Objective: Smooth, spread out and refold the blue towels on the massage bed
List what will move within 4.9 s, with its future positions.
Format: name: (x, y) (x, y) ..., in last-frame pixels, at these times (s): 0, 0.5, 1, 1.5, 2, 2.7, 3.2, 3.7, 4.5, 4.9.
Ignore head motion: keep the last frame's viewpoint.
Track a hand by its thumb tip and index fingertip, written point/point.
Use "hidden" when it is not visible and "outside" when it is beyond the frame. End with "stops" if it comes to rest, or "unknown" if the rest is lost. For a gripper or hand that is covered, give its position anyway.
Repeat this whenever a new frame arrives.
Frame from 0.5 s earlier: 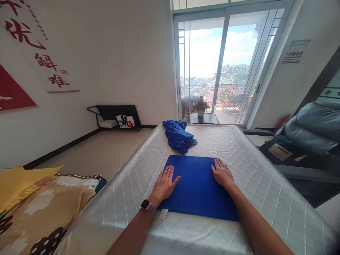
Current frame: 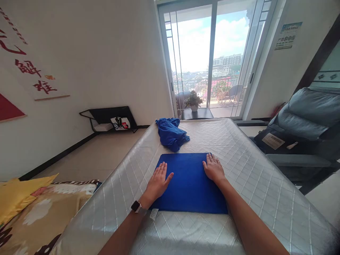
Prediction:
left hand: (173, 175)/(166, 164) (210, 168)/(205, 159) (168, 162)/(163, 156) unknown

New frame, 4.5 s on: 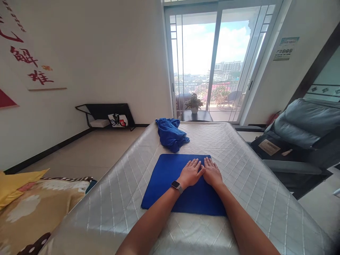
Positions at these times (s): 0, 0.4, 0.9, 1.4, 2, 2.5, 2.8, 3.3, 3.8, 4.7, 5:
left hand: (205, 170)/(202, 162) (172, 166)/(168, 158) (171, 166)/(166, 158) (171, 166)/(166, 158) (206, 176)/(202, 167) (175, 173)/(170, 164) (171, 174)/(165, 164) (171, 173)/(165, 164) (204, 186)/(200, 172) unknown
right hand: (202, 166)/(205, 159) (202, 166)/(205, 159) (202, 165)/(205, 158) (202, 173)/(206, 164) (203, 174)/(206, 165) (203, 173)/(206, 164) (203, 173)/(206, 164) (205, 181)/(208, 171) (205, 184)/(208, 173) (206, 185)/(207, 173) (204, 197)/(208, 184)

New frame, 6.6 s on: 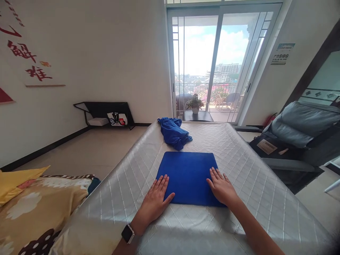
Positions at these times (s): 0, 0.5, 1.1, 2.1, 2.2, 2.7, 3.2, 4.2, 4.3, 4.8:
left hand: (174, 195)/(170, 177) (193, 190)/(191, 173) (198, 177)/(194, 166) (172, 169)/(165, 161) (169, 167)/(161, 161) (214, 177)/(211, 164) (190, 164)/(184, 156) (172, 161)/(165, 155) (171, 159)/(164, 154) (210, 162)/(206, 156)

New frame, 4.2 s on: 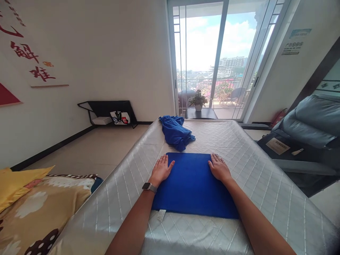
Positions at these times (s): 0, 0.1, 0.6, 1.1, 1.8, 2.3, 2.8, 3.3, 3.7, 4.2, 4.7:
left hand: (174, 163)/(167, 156) (172, 161)/(166, 155) (216, 165)/(211, 157) (187, 159)/(182, 153) (177, 158)/(171, 153) (174, 156)/(171, 152) (214, 164)/(212, 158) (177, 159)/(171, 153) (177, 159)/(170, 153) (173, 158)/(168, 153) (200, 170)/(195, 160)

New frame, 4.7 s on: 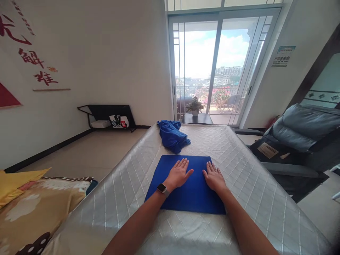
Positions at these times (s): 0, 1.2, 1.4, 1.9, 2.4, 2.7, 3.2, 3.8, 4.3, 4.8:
left hand: (192, 171)/(189, 161) (170, 164)/(165, 158) (170, 164)/(165, 158) (170, 164)/(165, 158) (202, 171)/(199, 164) (203, 173)/(200, 164) (169, 165)/(164, 158) (170, 164)/(165, 158) (170, 165)/(164, 158) (201, 168)/(198, 162)

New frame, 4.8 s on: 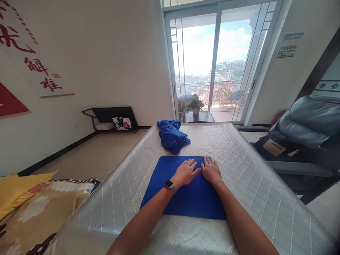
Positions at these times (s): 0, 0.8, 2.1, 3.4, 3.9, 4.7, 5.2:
left hand: (200, 169)/(197, 163) (173, 161)/(170, 155) (208, 167)/(207, 161) (171, 163)/(167, 156) (181, 163)/(181, 158) (169, 169)/(165, 161) (169, 168)/(164, 161)

